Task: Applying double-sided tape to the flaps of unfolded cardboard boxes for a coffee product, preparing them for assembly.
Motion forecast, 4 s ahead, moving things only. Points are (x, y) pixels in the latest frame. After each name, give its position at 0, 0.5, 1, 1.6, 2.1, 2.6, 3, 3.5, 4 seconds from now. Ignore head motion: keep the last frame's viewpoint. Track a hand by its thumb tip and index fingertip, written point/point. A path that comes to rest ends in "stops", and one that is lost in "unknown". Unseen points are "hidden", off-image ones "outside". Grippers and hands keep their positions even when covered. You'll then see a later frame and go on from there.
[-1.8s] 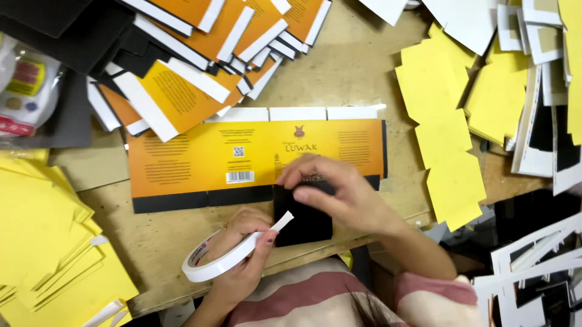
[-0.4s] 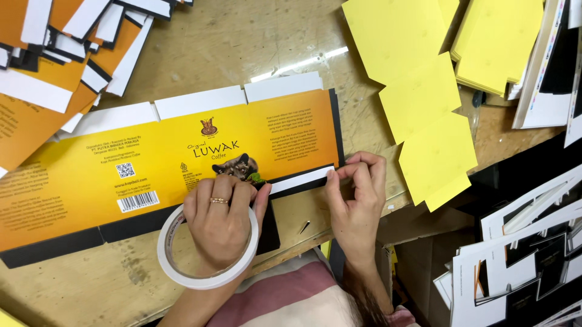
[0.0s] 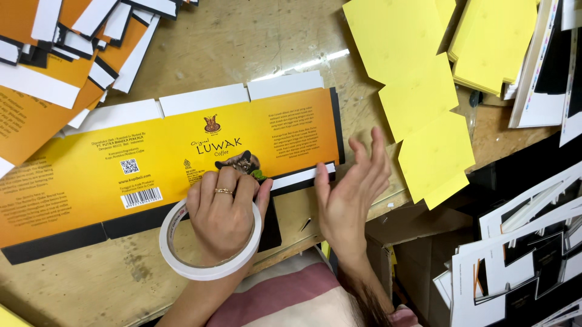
white double-sided tape roll: (210, 236) (226, 241) (174, 311) outside (24, 313) (25, 314) (30, 312) outside outside
left hand: (272, 171)/(250, 190) (264, 189)/(255, 195) (236, 279)/(235, 279) (93, 261)/(91, 240) (104, 224)/(80, 252) (94, 227)/(81, 254) (96, 230)/(77, 253) outside outside
right hand: (329, 163)/(345, 152) (272, 174)/(309, 134) (252, 262)/(256, 259) (208, 242)/(210, 245) (180, 210)/(190, 212) (188, 208)/(203, 217) (123, 218)/(135, 175) (110, 225)/(120, 176) outside/(82, 324)

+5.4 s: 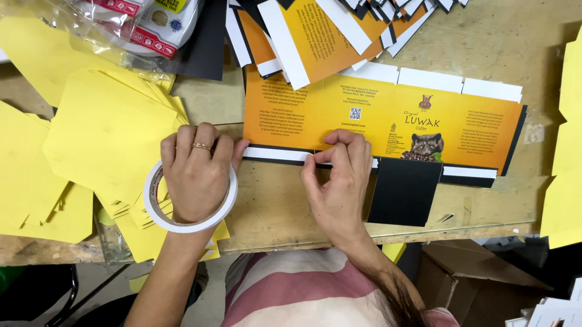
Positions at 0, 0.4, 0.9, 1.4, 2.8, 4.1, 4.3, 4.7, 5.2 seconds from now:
white double-sided tape roll: (190, 192) (191, 192) (208, 228) (230, 276) (360, 257) (385, 217) stops
unfolded orange Luwak coffee box: (382, 123) (382, 123) (382, 123) (376, 121) (464, 23) stops
left hand: (245, 134)/(224, 152) (250, 133)/(224, 152) (280, 247)/(266, 231) (298, 235)/(281, 238) (416, 240)/(421, 233) (426, 159)/(397, 179) (427, 160)/(397, 180) (418, 168)/(395, 180) (412, 162)/(400, 178)
right hand: (311, 157)/(315, 164) (276, 146)/(297, 104) (245, 145)/(272, 99) (417, 131)/(458, 61) (441, 237)/(438, 237) (471, 156)/(471, 160) (467, 156)/(471, 162) (480, 154)/(488, 147) (415, 163)/(451, 131)

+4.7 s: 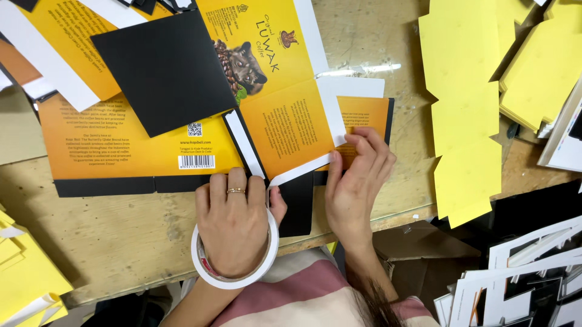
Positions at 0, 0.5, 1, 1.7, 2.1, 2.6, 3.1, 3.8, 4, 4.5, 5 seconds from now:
white double-sided tape roll: (234, 246) (237, 244) (232, 248) (209, 278) (180, 298) (165, 306) (238, 290) (255, 233) (264, 223) (271, 220) (270, 215)
unfolded orange Luwak coffee box: (246, 14) (246, 14) (246, 14) (238, 1) outside outside outside stops
left hand: (275, 178)/(254, 195) (265, 173)/(256, 192) (262, 179)/(255, 197) (261, 229)/(257, 239) (243, 250)/(241, 254) (225, 251)/(221, 250) (292, 248)/(296, 248) (325, 195)/(307, 182) (327, 171)/(296, 182) (330, 167)/(304, 172) (318, 176)/(309, 168)
right hand: (337, 153)/(345, 145) (279, 171)/(304, 132) (269, 171)/(304, 128) (315, 137)/(352, 92) (361, 46)/outside outside (301, 249)/(300, 245) (381, 201)/(383, 201) (382, 181)/(378, 186) (378, 172)/(392, 178) (326, 171)/(358, 140)

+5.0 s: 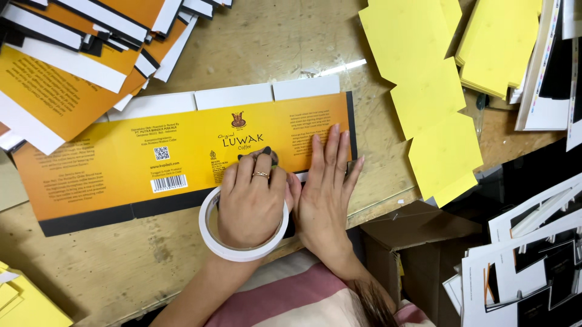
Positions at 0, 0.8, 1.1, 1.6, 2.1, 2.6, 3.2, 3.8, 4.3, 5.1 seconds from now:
white double-sided tape roll: (244, 222) (191, 288) (191, 285) (177, 289) (60, 311) (79, 280) (85, 280) (54, 307) outside outside
unfolded orange Luwak coffee box: (197, 154) (197, 154) (197, 154) (197, 154) (197, 154) (197, 154) (197, 154) (197, 154) (203, 148) (237, 137)
stack of unfolded orange coffee boxes: hidden hidden hidden hidden hidden hidden hidden hidden (207, 158) (239, 147)
left hand: (286, 176)/(276, 170) (248, 249)/(245, 253) (249, 245)/(246, 249) (228, 264)/(236, 247) (129, 236)/(125, 233) (131, 196)/(109, 221) (139, 198)/(113, 215) (115, 243)/(124, 213) (85, 262)/(109, 262) (162, 270)/(173, 274)
right hand: (292, 170)/(316, 135) (324, 200)/(333, 174) (319, 202)/(347, 177) (245, 259)/(246, 255) (211, 220)/(212, 222) (208, 197)/(212, 204) (206, 194)/(187, 167) (142, 201)/(144, 157) (160, 199)/(164, 151) (160, 279)/(170, 259)

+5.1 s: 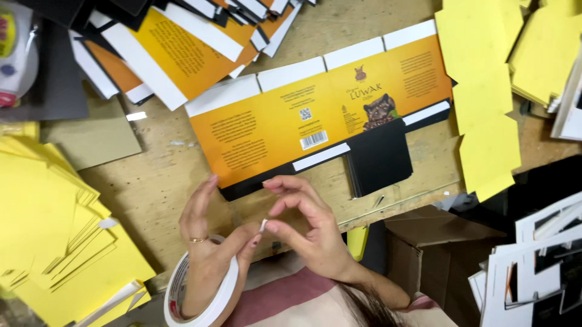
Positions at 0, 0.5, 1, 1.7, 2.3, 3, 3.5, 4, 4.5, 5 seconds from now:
white double-sided tape roll: (201, 284) (195, 282) (193, 281) (192, 288) (157, 273) (178, 256) (181, 254) (188, 252) (182, 313) (218, 306)
unfolded orange Luwak coffee box: (329, 111) (318, 108) (318, 108) (318, 108) (318, 108) (318, 108) (318, 108) (318, 108) (325, 110) (346, 138)
left hand: (253, 226)/(262, 231) (254, 226)/(256, 226) (258, 237)/(264, 212) (260, 268)/(277, 235) (214, 221)/(215, 220) (222, 185)/(207, 204) (224, 185)/(207, 207) (238, 201)/(215, 209) (259, 271)/(238, 273) (281, 255)/(263, 262)
right hand: (266, 229)/(272, 213) (263, 222)/(264, 224) (261, 220)/(258, 210) (253, 232)/(253, 236) (290, 188)/(287, 195) (280, 167)/(285, 167) (266, 167)/(272, 139) (226, 183)/(239, 140) (325, 122)/(332, 38) (363, 92)/(376, 75)

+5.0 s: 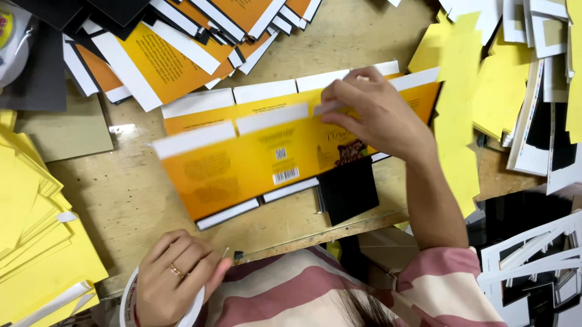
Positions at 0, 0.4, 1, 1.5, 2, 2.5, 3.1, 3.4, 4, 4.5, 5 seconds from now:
white double-sided tape roll: (161, 302) (176, 317) (244, 261) (236, 207) (231, 202) (236, 202) (238, 202) (239, 202) (234, 226) (212, 241) (149, 257)
unfolded orange Luwak coffee box: (307, 150) (254, 13) (247, 20) (247, 20) (247, 20) (247, 20) (247, 20) (247, 20) (247, 20) outside outside
left hand: (233, 255)/(215, 263) (239, 263)/(229, 272) (296, 237)/(293, 241) (245, 199)/(274, 172) (285, 153)/(262, 168) (280, 146)/(264, 162) (280, 147)/(265, 160) (273, 158)/(265, 162) (294, 189)/(276, 195) (270, 204)/(264, 213) (201, 207)/(202, 207)
right hand: (323, 109)/(333, 94) outside (300, 230)/(298, 230) (335, 197)/(334, 197) (332, 131)/(334, 137) (329, 129)/(334, 136) (294, 140)/(318, 104) (278, 150)/(301, 105) (324, 103)/(331, 79) (329, 42)/(342, 36) outside

